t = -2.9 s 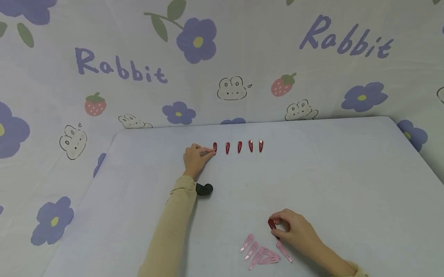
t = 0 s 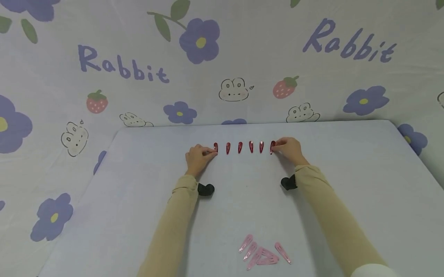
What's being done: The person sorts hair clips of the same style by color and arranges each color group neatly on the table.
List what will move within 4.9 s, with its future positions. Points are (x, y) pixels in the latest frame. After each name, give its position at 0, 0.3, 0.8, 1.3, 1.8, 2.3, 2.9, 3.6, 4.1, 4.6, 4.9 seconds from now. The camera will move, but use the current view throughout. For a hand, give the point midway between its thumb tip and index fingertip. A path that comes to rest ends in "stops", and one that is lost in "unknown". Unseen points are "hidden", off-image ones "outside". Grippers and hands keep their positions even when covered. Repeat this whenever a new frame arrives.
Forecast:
left hand: (220, 152) (220, 152) (220, 152) (220, 152) (220, 151) (219, 149) (240, 192) (254, 226) (251, 228) stops
right hand: (273, 146) (273, 146) (273, 146) (275, 150) (279, 161) (277, 190) (263, 220) (254, 233) stops

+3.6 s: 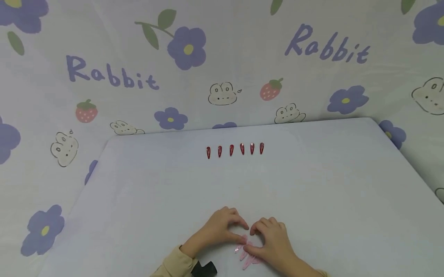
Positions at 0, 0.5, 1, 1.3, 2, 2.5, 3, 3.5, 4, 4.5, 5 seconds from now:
pink hair clip: (241, 244) (242, 240) (241, 240) (239, 240) (222, 200) (207, 172) stops
pink hair clip: (246, 250) (248, 246) (248, 246) (249, 246) (249, 244) (249, 244) (249, 244) (249, 243) (249, 243) (250, 243) (249, 239)
left hand: (249, 225) (246, 228) (243, 229) (243, 228) (227, 189) (212, 165) (213, 167) (213, 165) (215, 167) (214, 170) (214, 171)

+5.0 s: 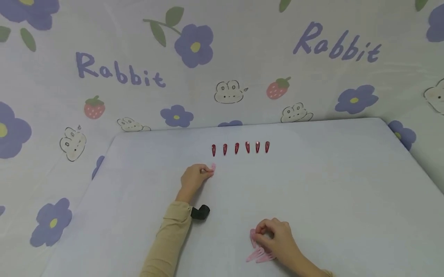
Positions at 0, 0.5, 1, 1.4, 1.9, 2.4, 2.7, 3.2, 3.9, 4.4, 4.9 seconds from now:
pink hair clip: (253, 238) (257, 232) (246, 201) (231, 177) (225, 167) stops
right hand: (255, 225) (256, 220) (248, 193) (235, 171) (231, 163) (230, 162) (230, 164) (229, 162) (231, 160) (234, 169) (247, 209)

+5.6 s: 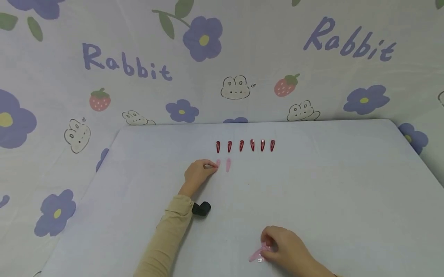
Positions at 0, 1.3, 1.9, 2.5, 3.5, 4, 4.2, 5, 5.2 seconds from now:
pink hair clip: (257, 254) (268, 239) (271, 222) (257, 181) (240, 163) stops
right hand: (262, 238) (270, 229) (271, 212) (259, 176) (243, 161) (243, 160) (243, 160) (258, 186) (270, 210)

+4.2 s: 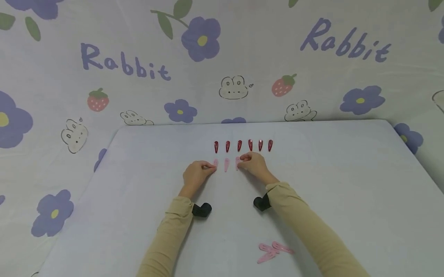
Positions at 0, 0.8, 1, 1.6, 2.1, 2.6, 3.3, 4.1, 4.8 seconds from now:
pink hair clip: (282, 248) (282, 248) (282, 248) (280, 246) (280, 237) (281, 230) (283, 213) (254, 165) (252, 162)
right hand: (242, 160) (256, 185) (268, 209) (277, 234) (276, 228) (277, 222) (281, 204) (257, 161) (255, 159)

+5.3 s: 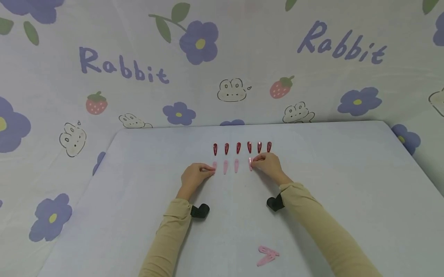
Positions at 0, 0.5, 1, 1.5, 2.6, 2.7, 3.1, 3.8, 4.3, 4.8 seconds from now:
pink hair clip: (266, 260) (266, 260) (266, 260) (264, 259) (276, 237) (277, 234) (278, 229) (267, 176) (261, 164) (261, 164)
right hand: (254, 161) (258, 168) (267, 196) (267, 243) (276, 226) (275, 222) (276, 216) (266, 169) (262, 158) (262, 157)

